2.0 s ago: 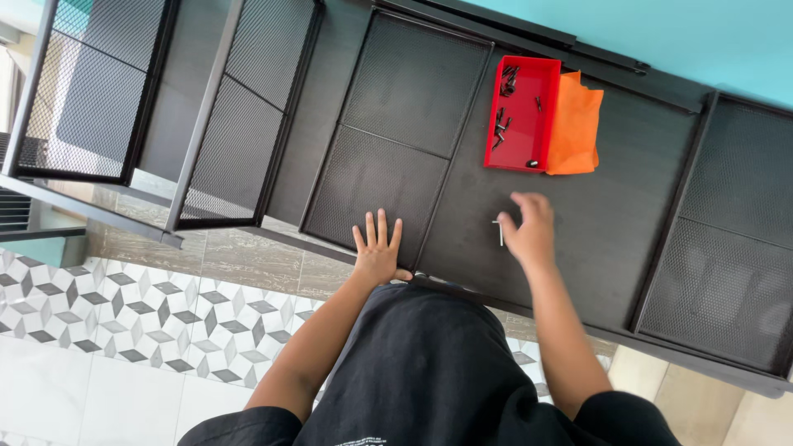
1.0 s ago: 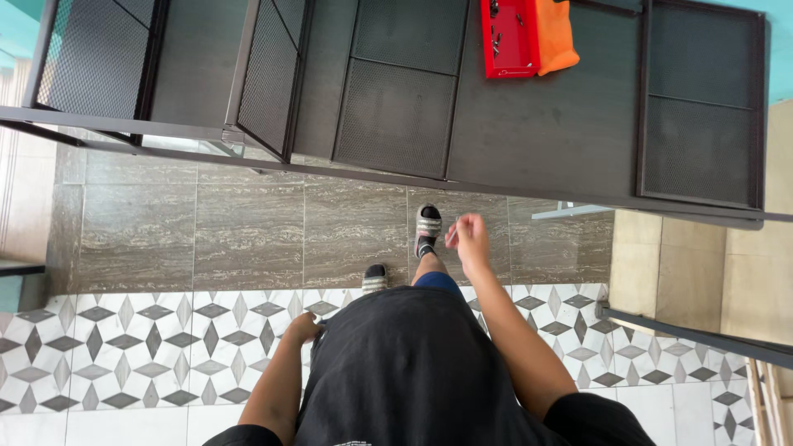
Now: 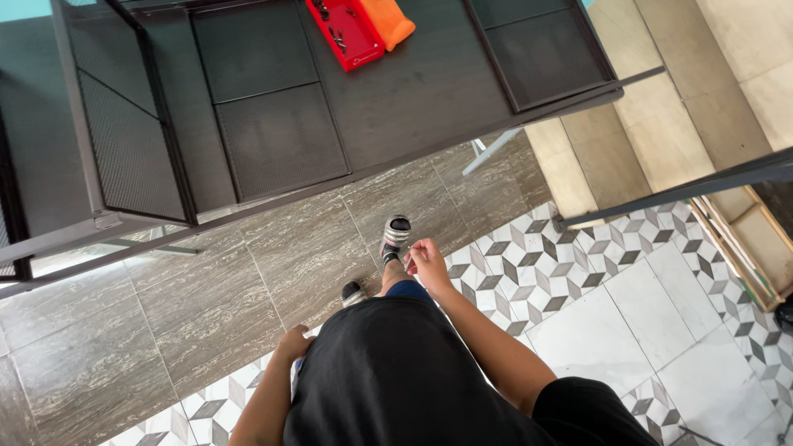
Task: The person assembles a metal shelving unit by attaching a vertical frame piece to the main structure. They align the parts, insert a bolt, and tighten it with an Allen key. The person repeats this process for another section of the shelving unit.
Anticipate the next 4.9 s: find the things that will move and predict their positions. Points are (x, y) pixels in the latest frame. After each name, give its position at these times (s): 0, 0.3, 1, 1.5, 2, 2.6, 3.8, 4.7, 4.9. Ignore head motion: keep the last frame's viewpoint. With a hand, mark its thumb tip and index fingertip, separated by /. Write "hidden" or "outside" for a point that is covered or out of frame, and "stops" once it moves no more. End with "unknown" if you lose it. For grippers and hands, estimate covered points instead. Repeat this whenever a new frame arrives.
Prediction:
silver Allen key: (409, 258) (405, 260) (405, 261) (405, 262) (403, 260) (384, 228) (355, 216) stops
left hand: (321, 334)/(310, 324) (321, 335)/(310, 322) (321, 337)/(310, 325) (321, 335)/(309, 325) (320, 335)/(308, 326) (341, 221)/(336, 194) (326, 216)/(330, 175) stops
right hand: (413, 250)/(413, 248) (407, 251)/(407, 249) (408, 252)/(408, 251) (408, 252)/(408, 251) (406, 250)/(406, 250) (386, 224)/(385, 225) (360, 211)/(358, 215) (356, 210)/(354, 213) (354, 209)/(353, 210)

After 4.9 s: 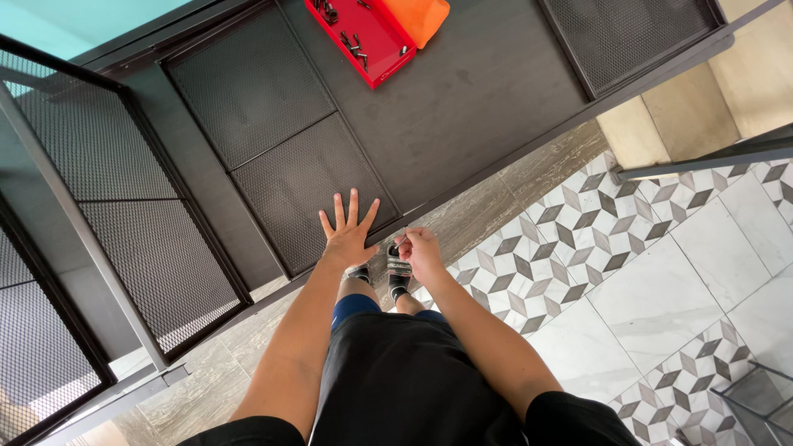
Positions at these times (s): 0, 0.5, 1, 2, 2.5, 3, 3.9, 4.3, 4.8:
silver Allen key: (405, 234) (400, 234) (401, 235) (402, 235) (435, 217) (421, 162) (421, 126) stops
left hand: (377, 253)/(376, 203) (393, 254)/(378, 200) (390, 247)/(375, 201) (389, 249)/(376, 199) (393, 246)/(382, 200) (406, 250)/(393, 208) (302, 35)/outside (304, 38)/(276, 3) (321, 52)/(295, 25)
right hand: (409, 231)/(407, 232) (407, 230)/(407, 232) (410, 232)/(405, 234) (410, 228)/(398, 238) (441, 216)/(434, 220) (424, 162)/(422, 153) outside outside outside

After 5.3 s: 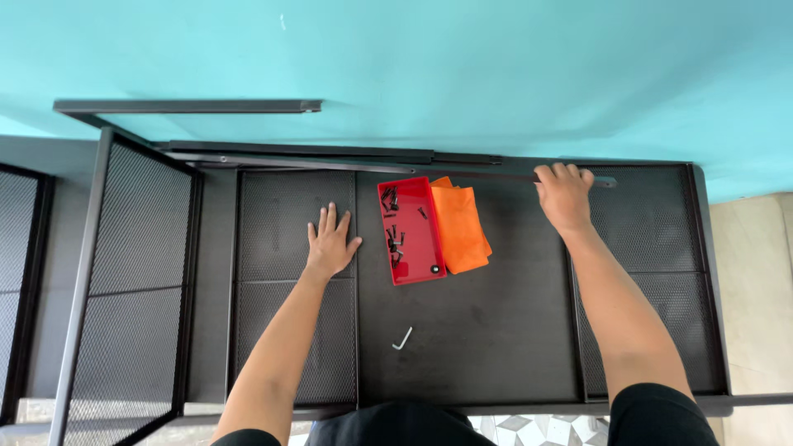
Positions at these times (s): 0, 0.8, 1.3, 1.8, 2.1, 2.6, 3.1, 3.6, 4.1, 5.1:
long black metal bar: (396, 170) (431, 321) outside (536, 433) outside outside outside outside outside outside
left hand: (358, 239)/(346, 210) (275, 277)/(281, 258) (231, 289)/(232, 270) (244, 382)/(221, 376) (301, 436)/(295, 425) outside/(253, 445) outside/(83, 424) (83, 428)/(117, 411) (84, 423)/(105, 418) (81, 429)/(107, 424)
right hand: (537, 182)/(538, 171) (654, 344)/(664, 343) outside unknown

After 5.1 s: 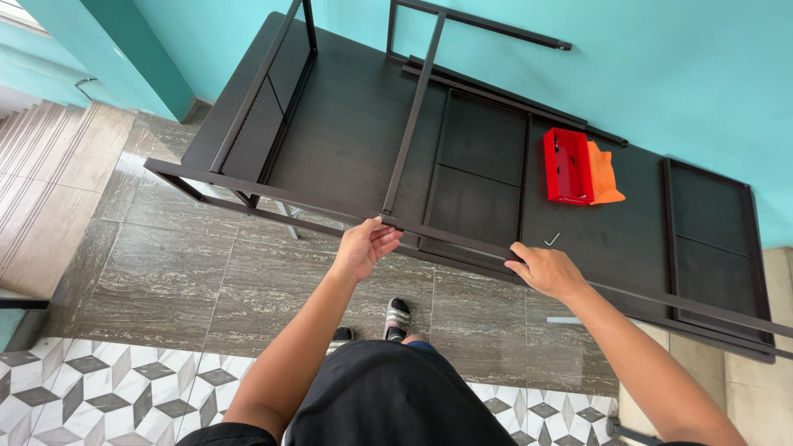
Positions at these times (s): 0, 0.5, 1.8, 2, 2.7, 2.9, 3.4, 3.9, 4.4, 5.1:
long black metal bar: (585, 279) (583, 285) (582, 291) (587, 292) (592, 296) (597, 298) (597, 297) (610, 296) (591, 289) (648, 274)
right hand: (507, 264)/(517, 251) (505, 265)/(515, 254) (500, 273)/(514, 267) (502, 273)/(516, 265) (505, 277)/(519, 270) (507, 277)/(521, 271) (506, 277)/(520, 271) (505, 278)/(519, 268) (492, 270)/(506, 259) (522, 297)/(532, 297)

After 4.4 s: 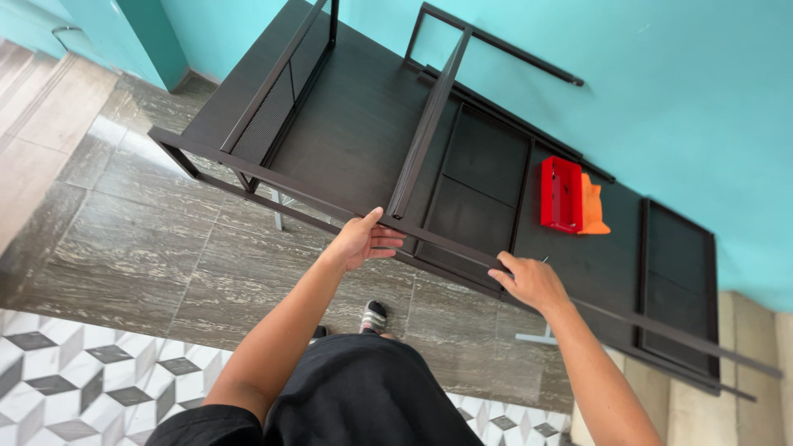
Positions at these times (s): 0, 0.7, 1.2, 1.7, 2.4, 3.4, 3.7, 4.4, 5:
silver Allen key: (545, 260) (545, 260) (545, 260) (538, 260) hidden (465, 278) (445, 298) (425, 300) (385, 281)
long black metal bar: (576, 299) (645, 286) (660, 291) (643, 292) (633, 275) (593, 272) stops
small black bolt: hidden hidden hidden hidden hidden hidden (480, 271) (434, 263) (387, 248)
left hand: (379, 208)/(397, 225) (389, 201)/(401, 214) (375, 217)/(390, 223) (369, 226)/(384, 225) (392, 221)/(398, 218) (429, 256)/(430, 262) (479, 266)/(477, 258) (429, 256)/(433, 256) (383, 252)/(388, 243)
right hand: (491, 273)/(504, 263) (513, 301)/(523, 302) (561, 267)/(566, 256) (575, 239)/(580, 238) (564, 201)/(570, 202) (502, 255)/(503, 257) (483, 277)/(486, 274) (454, 277)/(455, 268) (407, 258)/(410, 250)

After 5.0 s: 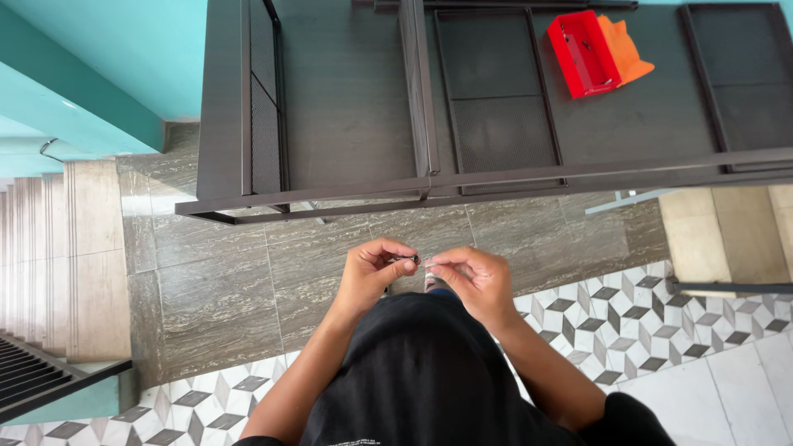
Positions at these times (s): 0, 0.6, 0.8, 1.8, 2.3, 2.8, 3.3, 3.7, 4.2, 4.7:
silver Allen key: (428, 263) (425, 264) (436, 260) (452, 231) (411, 221) (405, 215) (406, 214) (403, 208) stops
small black bolt: (413, 259) (416, 264) (429, 259) (440, 236) (409, 214) (404, 206) (403, 206) (403, 203) (401, 204) hidden
left hand: (411, 264)/(412, 253) (413, 269)/(411, 263) (421, 268)/(420, 263) (437, 238)/(442, 218) (390, 185)/(394, 174) (398, 187)/(390, 204) (400, 188)/(396, 203) (402, 190)/(396, 207) (400, 189)/(392, 207) (397, 188)/(388, 209)
right hand: (434, 269)/(434, 260) (422, 265)/(431, 262) (433, 266)/(441, 262) (450, 239)/(448, 225) (412, 224)/(414, 220) (405, 218)/(406, 220) (407, 217)/(406, 218) stops

